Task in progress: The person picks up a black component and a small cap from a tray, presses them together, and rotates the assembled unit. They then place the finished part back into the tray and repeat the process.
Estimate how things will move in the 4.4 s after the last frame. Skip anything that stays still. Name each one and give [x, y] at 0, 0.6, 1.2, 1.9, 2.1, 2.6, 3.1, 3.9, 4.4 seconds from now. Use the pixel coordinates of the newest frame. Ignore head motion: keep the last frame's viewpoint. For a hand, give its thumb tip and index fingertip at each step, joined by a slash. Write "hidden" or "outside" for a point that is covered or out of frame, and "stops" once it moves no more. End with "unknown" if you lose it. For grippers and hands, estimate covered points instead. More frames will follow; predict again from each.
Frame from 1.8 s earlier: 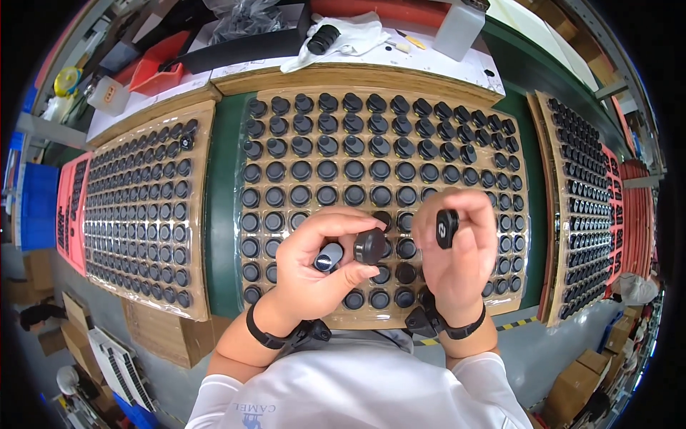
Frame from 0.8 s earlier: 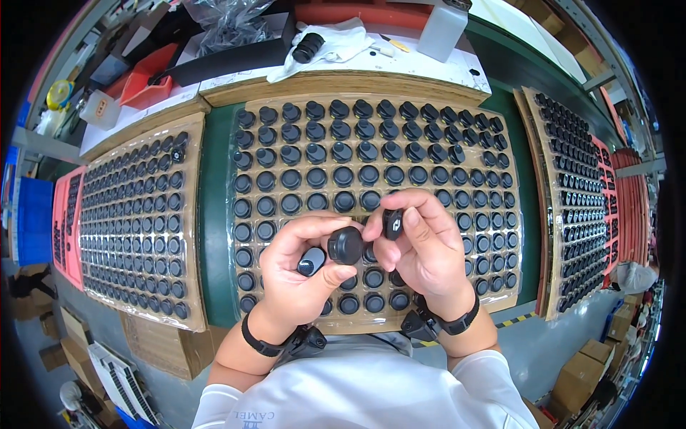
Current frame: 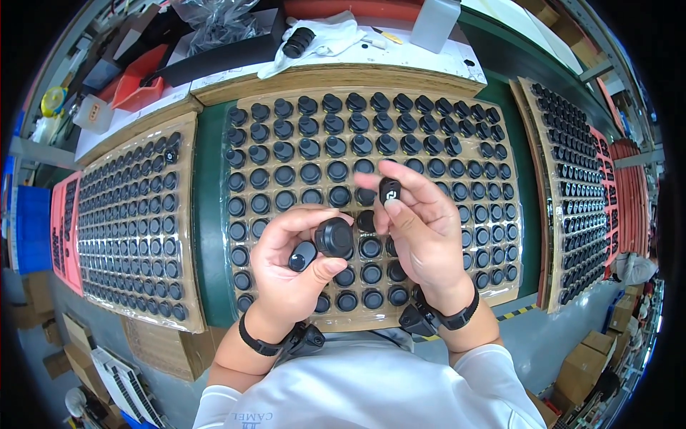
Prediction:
round black component: [334, 238] [330, 232] [336, 229] [355, 244] [357, 249] [359, 249] [358, 247] [367, 223] [466, 144]
black oval cap with logo: [389, 193] [381, 200] [388, 212] [382, 235] [373, 243] [375, 247] [373, 246] [368, 214] [421, 178]
left hand: [351, 264]/[330, 214] [340, 260]/[323, 209] [352, 254]/[328, 207] [363, 262]/[352, 224] [369, 264]/[359, 226] [368, 267]/[358, 230] [368, 266]/[359, 226] [324, 231]/[334, 200] [303, 217]/[333, 207]
right hand: [389, 201]/[380, 164] [385, 219]/[373, 164] [388, 229]/[376, 179] [375, 250]/[372, 213] [381, 244]/[376, 209] [380, 250]/[374, 219] [382, 262]/[382, 216] [383, 229]/[382, 202] [465, 147]/[470, 143]

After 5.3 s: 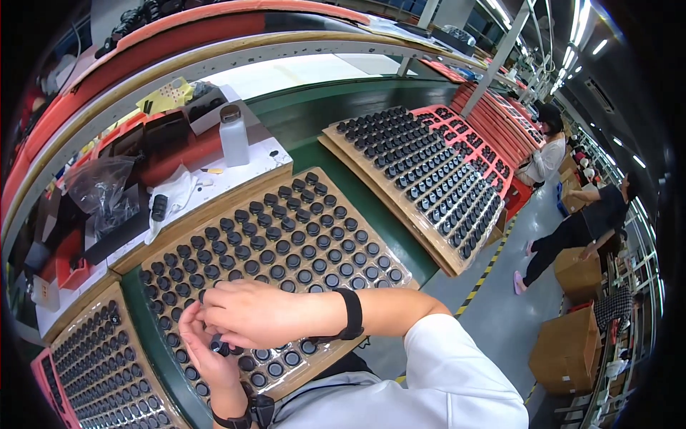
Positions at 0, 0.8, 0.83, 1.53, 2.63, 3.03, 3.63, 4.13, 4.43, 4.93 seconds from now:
round black component: [316, 208] [316, 208] [316, 208] [264, 277] [233, 323] [225, 346] [230, 335] [231, 333] [229, 329] [221, 326]
black oval cap with logo: [219, 345] [278, 275] [279, 269] [277, 266] [258, 297] [245, 323] [233, 332] [234, 330] [231, 325] [222, 321]
left hand: [180, 332]/[197, 303] [205, 325]/[227, 303] [206, 325]/[228, 303] [242, 323]/[236, 305] [240, 336]/[225, 312] [242, 336]/[222, 321] [232, 340]/[213, 323] [233, 341]/[213, 322] [232, 341]/[212, 322] [226, 334]/[197, 316]
right hand: [230, 343]/[218, 327] [283, 286]/[275, 274] [289, 272]/[283, 260] [281, 274]/[271, 259] [254, 278]/[239, 293] [230, 327]/[225, 309] [228, 319]/[224, 308] [233, 321]/[232, 309] [234, 323]/[232, 307] [232, 330]/[229, 309]

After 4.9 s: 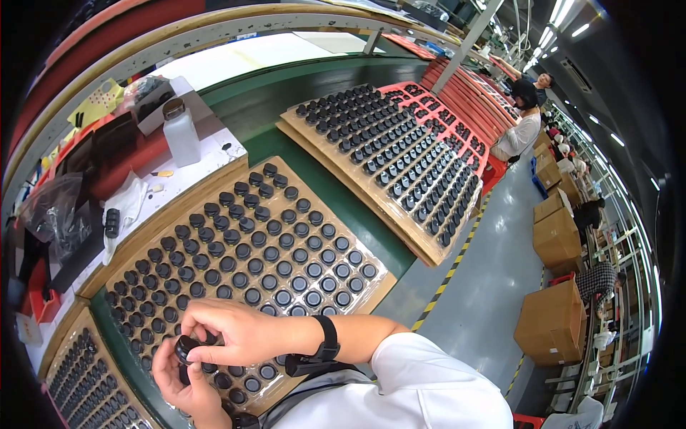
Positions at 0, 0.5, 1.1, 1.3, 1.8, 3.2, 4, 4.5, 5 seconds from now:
round black component: [187, 351] [182, 353] [206, 329] [254, 265] [282, 200] [267, 208] stops
black oval cap with logo: [188, 344] [183, 348] [207, 322] [258, 255] [283, 196] [265, 207] stops
round black component: [290, 193] [290, 193] [290, 193] [290, 193] hidden [296, 185] [196, 333] [184, 354] [191, 351]
left hand: [193, 359]/[163, 341] [177, 357]/[160, 333] [182, 356]/[172, 328] [180, 359]/[183, 330] [169, 361]/[186, 328] [162, 356]/[200, 320] [213, 338]/[196, 316] [195, 366]/[190, 330] [205, 362]/[186, 334]
right hand: [197, 356]/[191, 333] [197, 358]/[184, 342] [223, 329]/[211, 310] [270, 257]/[267, 244] [289, 199]/[293, 190] [300, 183]/[295, 172] [210, 329]/[193, 314] [205, 296]/[194, 316] [204, 296]/[195, 318]

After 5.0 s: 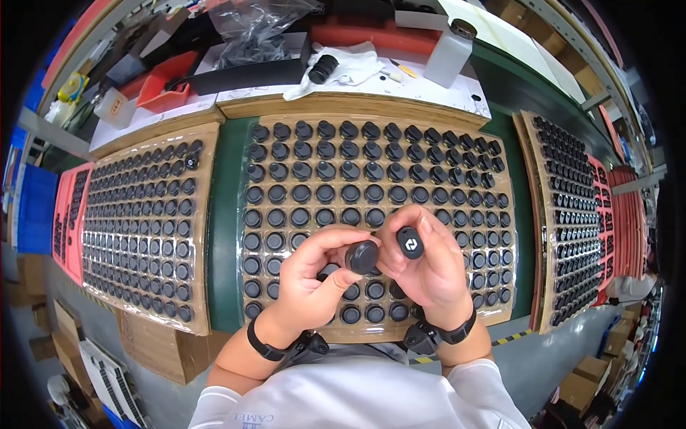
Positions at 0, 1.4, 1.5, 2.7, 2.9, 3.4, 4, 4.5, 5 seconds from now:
round black component: [362, 256] [370, 264] [369, 264] [500, 181] [502, 182] hidden hidden hidden hidden
black oval cap with logo: [409, 242] [392, 259] [383, 258] [501, 177] [503, 178] hidden hidden hidden hidden
black oval cap with logo: hidden hidden hidden hidden hidden hidden [331, 269] [276, 225] [261, 184]
left hand: [363, 275]/[363, 233] [367, 273]/[367, 242] [367, 272]/[367, 242] [324, 254]/[356, 222] [315, 246]/[354, 224] [294, 231]/[362, 215] [310, 263]/[331, 245] [238, 278]/[248, 268] [224, 289]/[228, 279]
right hand: [430, 218]/[395, 227] [384, 259]/[385, 230] [384, 261]/[382, 232] [503, 182]/[506, 179] [505, 182]/[509, 179] [454, 199]/[459, 185] [338, 282]/[318, 261] [282, 238]/[273, 224] [265, 190]/[262, 175]

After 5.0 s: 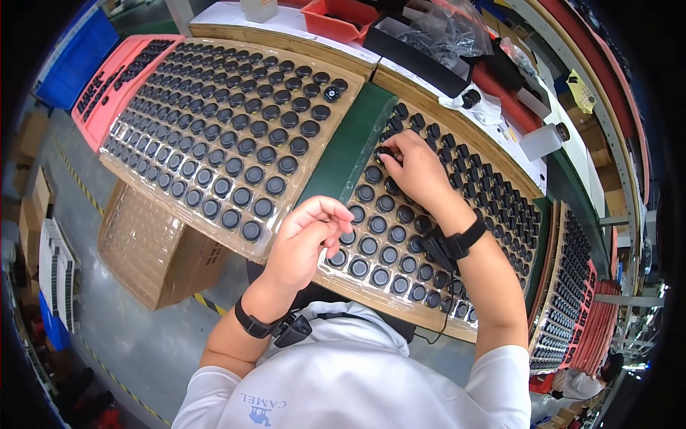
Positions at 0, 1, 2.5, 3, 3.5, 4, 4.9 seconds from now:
round black component: [383, 154] [484, 228] [463, 225] [465, 229] [467, 243] [473, 245] [474, 246]
black oval cap with logo: [386, 151] [510, 237] [494, 232] [498, 236] [480, 244] [494, 249] [484, 246]
left hand: [332, 223]/[344, 215] [484, 226]/[488, 218] [460, 219]/[464, 207] [466, 242]/[468, 214] [470, 258]/[476, 229] stops
right hand: [388, 158]/[391, 145] [520, 243]/[509, 218] [507, 239]/[495, 215] [506, 238]/[497, 217] [489, 241]/[483, 224] [507, 249]/[498, 231] [490, 251]/[489, 226]

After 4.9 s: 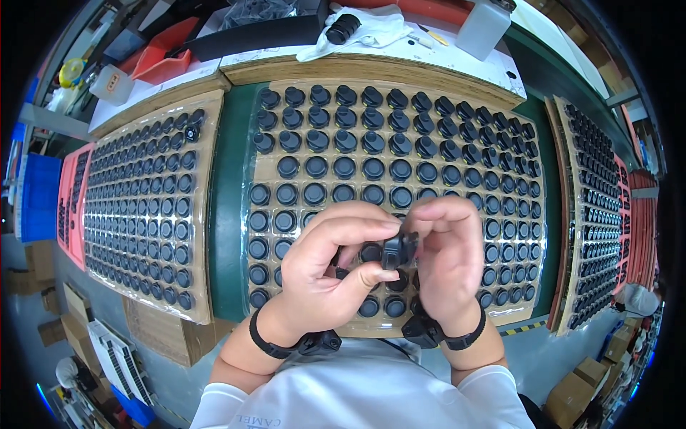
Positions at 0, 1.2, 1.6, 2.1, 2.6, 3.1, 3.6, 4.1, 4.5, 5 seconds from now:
round black component: [392, 252] [320, 170] [273, 159] [259, 169] stops
black oval cap with logo: [408, 247] [321, 164] [272, 155] [260, 166] stops
round black component: [287, 166] [287, 166] [283, 169] [276, 173] [269, 177] [287, 169] [257, 291] [288, 302] [287, 317] [272, 316]
black oval cap with logo: hidden [283, 265] [219, 265] [231, 254] [275, 168] [291, 162] [289, 277] [292, 297] [301, 316] [293, 312]
left hand: [397, 271]/[388, 227] [265, 214]/[317, 212] [174, 231]/[220, 198] [182, 231]/[224, 196] [177, 248]/[203, 217] [214, 271]/[221, 251] [272, 312]/[256, 273] [297, 316]/[274, 288] [293, 322]/[274, 301] [281, 323]/[260, 298]
right hand: [414, 259]/[408, 211] [330, 168]/[328, 156] [275, 165]/[283, 150] [238, 236]/[228, 224] [282, 174]/[268, 162] [300, 165]/[290, 152] [284, 277]/[277, 257] [301, 306]/[294, 272] [298, 318]/[298, 278] [288, 321]/[291, 267]

